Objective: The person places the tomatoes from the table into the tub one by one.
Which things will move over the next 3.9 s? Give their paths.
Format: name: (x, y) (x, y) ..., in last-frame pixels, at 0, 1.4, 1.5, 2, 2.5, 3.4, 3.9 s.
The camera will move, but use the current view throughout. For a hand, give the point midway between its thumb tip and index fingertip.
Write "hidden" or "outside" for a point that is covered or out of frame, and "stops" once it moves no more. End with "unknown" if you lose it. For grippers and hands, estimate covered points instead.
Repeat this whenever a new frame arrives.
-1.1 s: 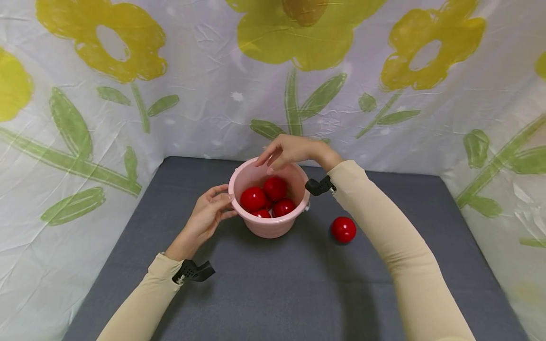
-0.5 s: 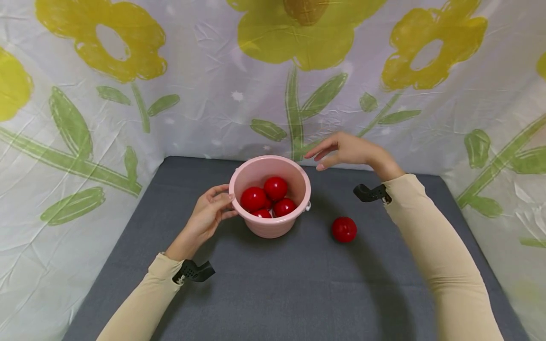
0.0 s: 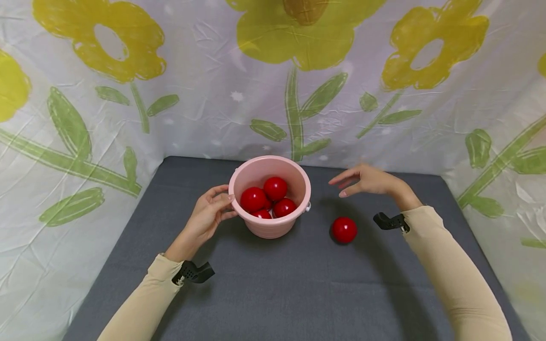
red tomato: (344, 230) (345, 230) (345, 227) (347, 199) (332, 176) (284, 186) (279, 194)
right hand: (330, 190) (335, 221) (335, 218) (337, 191) (321, 167) (271, 177) (265, 187)

